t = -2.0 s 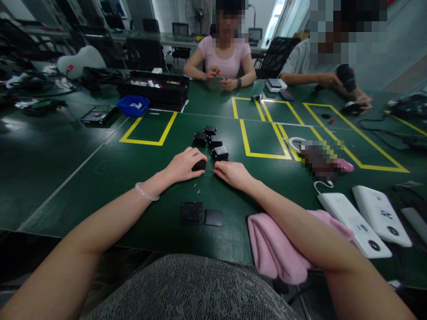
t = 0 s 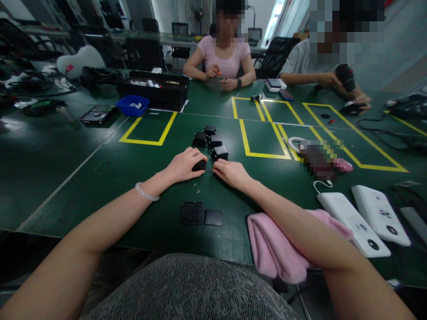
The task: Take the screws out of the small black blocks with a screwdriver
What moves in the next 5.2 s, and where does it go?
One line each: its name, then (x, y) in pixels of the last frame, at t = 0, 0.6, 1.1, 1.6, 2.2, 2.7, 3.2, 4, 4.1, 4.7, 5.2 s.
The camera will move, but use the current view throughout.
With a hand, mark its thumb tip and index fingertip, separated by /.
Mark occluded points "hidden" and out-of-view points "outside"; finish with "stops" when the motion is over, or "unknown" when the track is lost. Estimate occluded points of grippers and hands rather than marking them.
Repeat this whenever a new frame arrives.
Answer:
right hand: (213, 170)/(214, 171) (212, 170)/(214, 171) (212, 170)/(213, 170) (212, 169)/(213, 171) (212, 169)/(213, 171) (213, 170)/(213, 172) (219, 172)/(217, 173) (222, 171)/(224, 175) (221, 172)/(224, 176) stops

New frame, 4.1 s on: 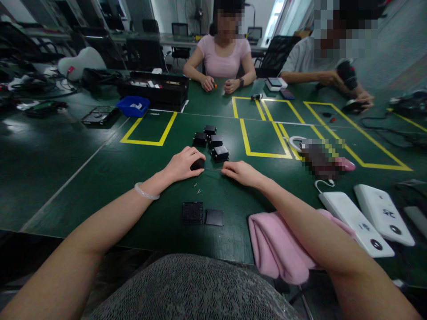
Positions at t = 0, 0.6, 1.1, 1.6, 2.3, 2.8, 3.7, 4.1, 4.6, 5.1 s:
right hand: (222, 172)/(225, 176) (220, 172)/(224, 176) (219, 172)/(222, 176) (219, 172)/(220, 173) (221, 168)/(218, 171) (223, 167)/(223, 168) (223, 166)/(223, 170) (223, 166)/(223, 168) (221, 166)/(225, 171) (223, 162)/(229, 167)

